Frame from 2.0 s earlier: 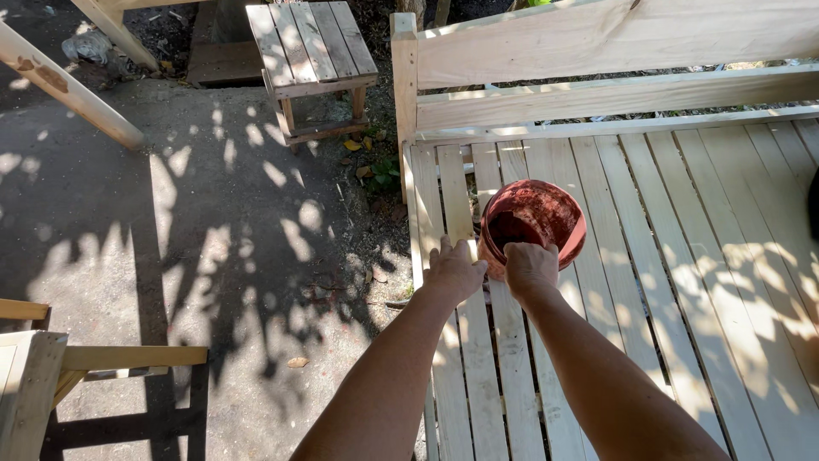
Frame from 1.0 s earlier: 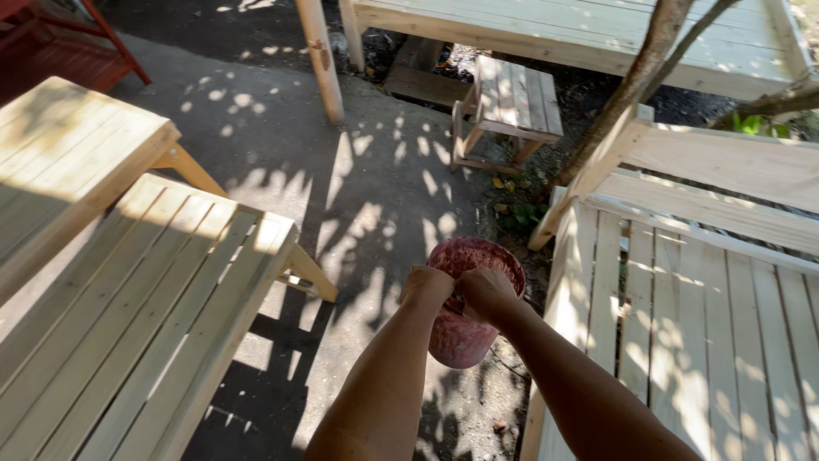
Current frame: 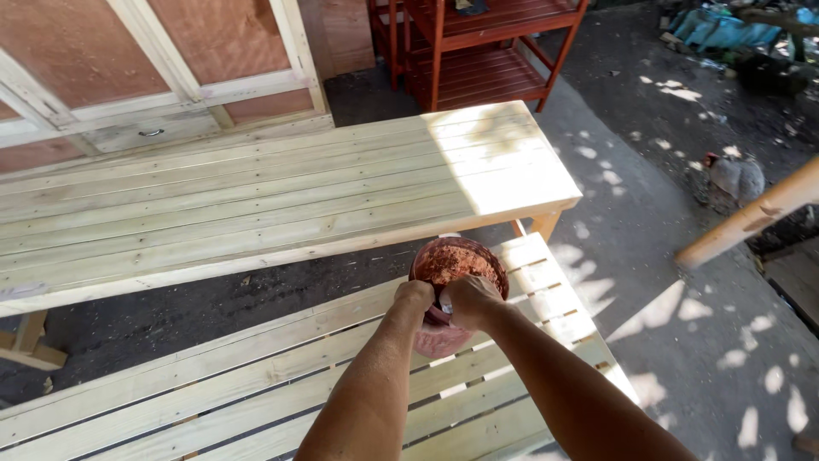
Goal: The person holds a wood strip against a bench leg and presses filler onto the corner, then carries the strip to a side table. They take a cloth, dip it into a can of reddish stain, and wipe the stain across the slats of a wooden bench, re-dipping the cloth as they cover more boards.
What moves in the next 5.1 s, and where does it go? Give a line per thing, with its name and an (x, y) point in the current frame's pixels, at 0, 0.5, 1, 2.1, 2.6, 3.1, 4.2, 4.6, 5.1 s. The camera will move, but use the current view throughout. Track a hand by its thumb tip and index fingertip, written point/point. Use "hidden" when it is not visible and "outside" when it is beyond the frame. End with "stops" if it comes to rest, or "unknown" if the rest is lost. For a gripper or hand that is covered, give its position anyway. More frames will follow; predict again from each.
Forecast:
reddish plastic stain bucket: (453, 292) (423, 281) (428, 280) (424, 279) (367, 193) (351, 176) stops
red-stained cloth: hidden (418, 298) (418, 306) (420, 283) (366, 177) (354, 189) (357, 178) (350, 112) (361, 174)
left hand: (429, 284)/(433, 296) (393, 294)/(394, 293) (397, 304)/(400, 295) (393, 281)/(388, 291) (352, 227)/(349, 225) (343, 201)/(340, 203) (321, 182)/(308, 161) (353, 171)/(343, 166) (357, 160)/(353, 157)
right hand: (461, 320)/(443, 309) (435, 281)/(424, 279) (431, 323)/(430, 306) (422, 257)/(424, 242) (376, 147)/(384, 148) (357, 174)/(360, 169) (359, 154)/(365, 156) (352, 47)/(360, 54) (383, 150)/(393, 163)

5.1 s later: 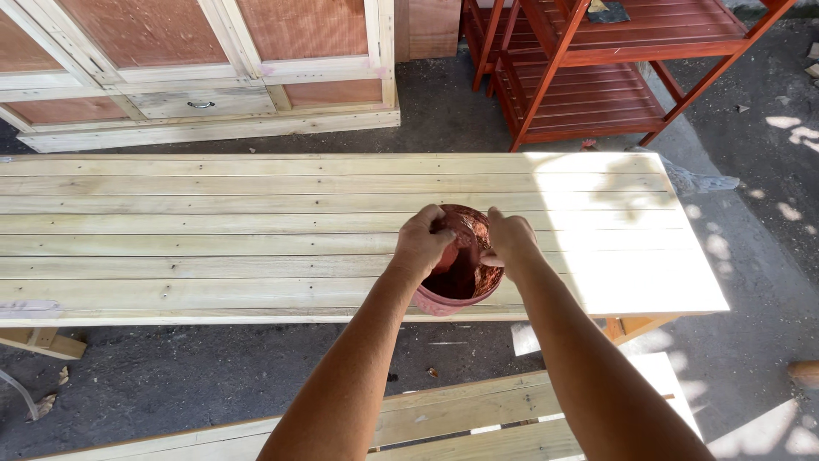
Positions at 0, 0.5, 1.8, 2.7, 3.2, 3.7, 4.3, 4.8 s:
red-stained cloth: (457, 243) (470, 230) (457, 249) (458, 255) (468, 237) (482, 226) (462, 303) (441, 374)
left hand: (459, 229)/(453, 222) (446, 209)/(454, 197) (447, 224)/(443, 229) (444, 236)/(445, 242) (468, 240)/(438, 199) (506, 191)/(465, 172) (472, 293)/(444, 243) (447, 352)/(415, 324)
right hand: (492, 216)/(498, 230) (498, 200)/(469, 212) (466, 219)/(468, 226) (463, 227)/(461, 235) (472, 235)/(481, 224) (515, 236)/(472, 214) (482, 313)/(464, 284) (458, 359)/(453, 347)

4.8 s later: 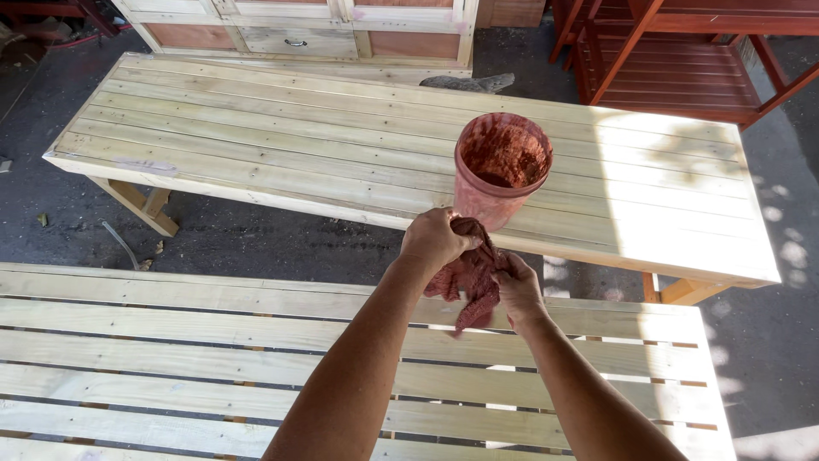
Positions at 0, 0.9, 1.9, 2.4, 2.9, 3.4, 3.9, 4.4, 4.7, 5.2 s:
red-stained cloth: (470, 271) (386, 303) (426, 330) (554, 331) (445, 320) (427, 335) (584, 334) (382, 321) (464, 321) (659, 322)
left hand: (478, 245)/(454, 222) (382, 306)/(381, 272) (453, 333)/(436, 301) (567, 357)/(572, 330) (428, 312)/(422, 295) (478, 328)/(432, 292) (612, 353)/(638, 321) (398, 326)/(388, 298) (484, 333)/(485, 303) (686, 340)/(703, 333)
right hand: (487, 266)/(484, 256) (415, 279)/(409, 282) (555, 344)/(551, 330) (613, 365)/(620, 348) (588, 365)/(612, 348) (623, 373)/(644, 356) (623, 376)/(639, 359) (629, 381)/(639, 362) (667, 390)/(668, 369) (665, 400)/(672, 379)

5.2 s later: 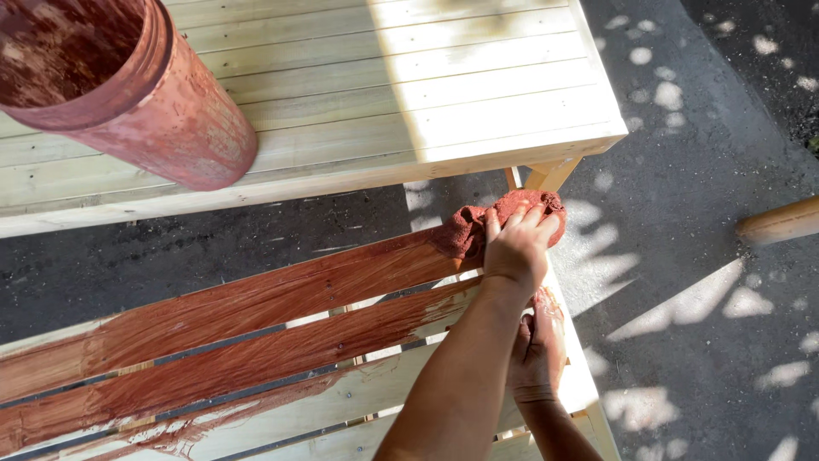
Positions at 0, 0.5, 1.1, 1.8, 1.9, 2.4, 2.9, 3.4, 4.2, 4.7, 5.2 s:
red-stained cloth: (505, 224) (413, 246) (225, 311) (519, 278) (515, 276) (272, 302) outside (140, 331) outside (88, 364) (394, 277)
left hand: (538, 237)/(555, 221) (440, 260)/(451, 224) (249, 312)/(239, 282) (556, 308)/(566, 285) (548, 302)/(551, 279) (280, 343)/(293, 293) outside (175, 343)/(175, 295) outside (134, 366)/(107, 337) (439, 298)/(424, 249)
right hand: (526, 321)/(531, 291) (525, 315)/(532, 283) (530, 315)/(540, 278) (596, 301)/(603, 279) (572, 289)/(584, 268) (354, 322)/(371, 288) (303, 333)/(324, 301) (300, 336)/(325, 305) (296, 335)/(325, 303) (295, 350)/(305, 317) (527, 263)/(530, 238)

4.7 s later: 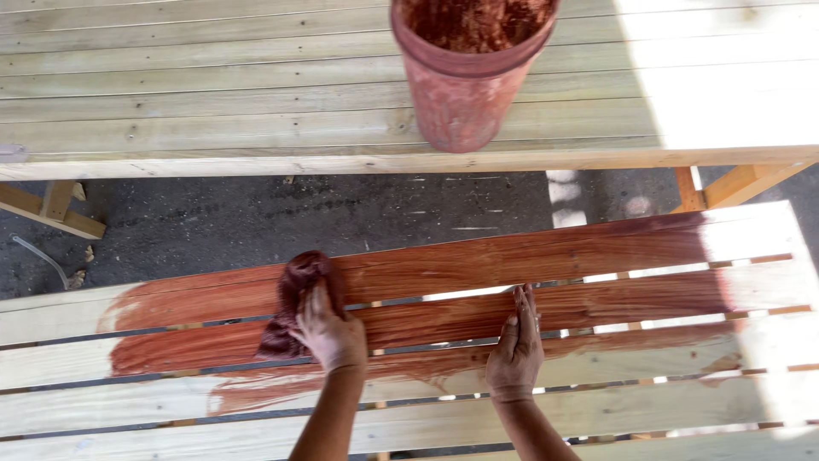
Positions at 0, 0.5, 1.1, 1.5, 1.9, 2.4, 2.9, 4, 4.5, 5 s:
reddish plastic stain bucket: (468, 64) (468, 64) (468, 64) (468, 64) (468, 64) (468, 64) (470, 35) (482, 75) (436, 46) (439, 43)
red-stained cloth: (305, 301) (593, 264) (708, 255) (593, 259) (409, 283) (222, 301) (289, 237) (435, 184) (400, 161) (401, 162)
left hand: (338, 309)/(320, 280) (641, 292)/(632, 241) (758, 284)/(746, 251) (640, 301)/(614, 254) (419, 311)/(421, 270) (234, 324)/(229, 287) (267, 217)/(282, 204) (424, 142)/(395, 109) (390, 125)/(362, 91) (386, 119)/(356, 79)
right hand: (516, 318)/(517, 289) (780, 268)/(775, 243) (817, 264)/(810, 239) (665, 260)/(663, 236) (473, 245)/(474, 228) (361, 231)/(367, 216) (529, 91)/(530, 113) (501, 157)/(526, 134) (482, 133)/(499, 123) (471, 122)/(485, 106)

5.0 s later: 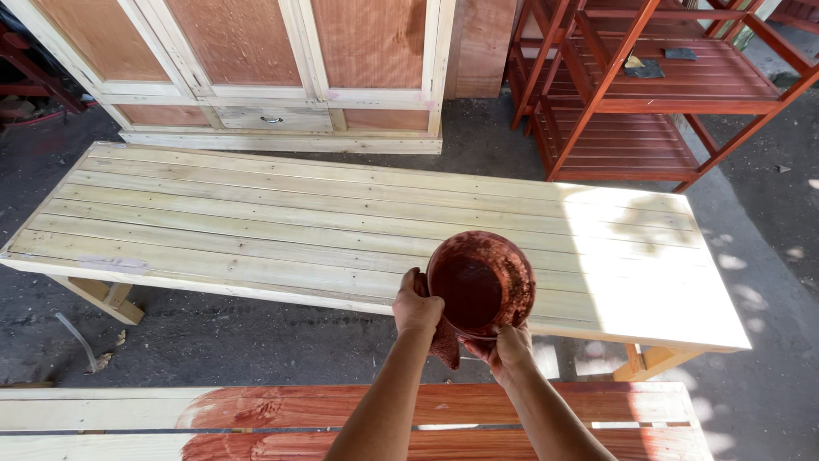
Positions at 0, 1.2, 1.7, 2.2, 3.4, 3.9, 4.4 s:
red-stained cloth: (439, 330) (443, 301) (446, 319) (475, 307) (484, 298) (468, 281) (495, 290)
left hand: (433, 302)/(414, 270) (478, 324)/(469, 302) (480, 339)/(473, 313) (473, 303)/(482, 292) (480, 295)/(489, 285) (507, 269)/(494, 253) (497, 285)/(498, 287)
right hand: (488, 315)/(496, 300) (510, 284)/(518, 264) (503, 280)/(508, 259) (509, 276)/(511, 266) (515, 281)/(516, 271) (518, 294)/(515, 276) (526, 277)/(527, 281)

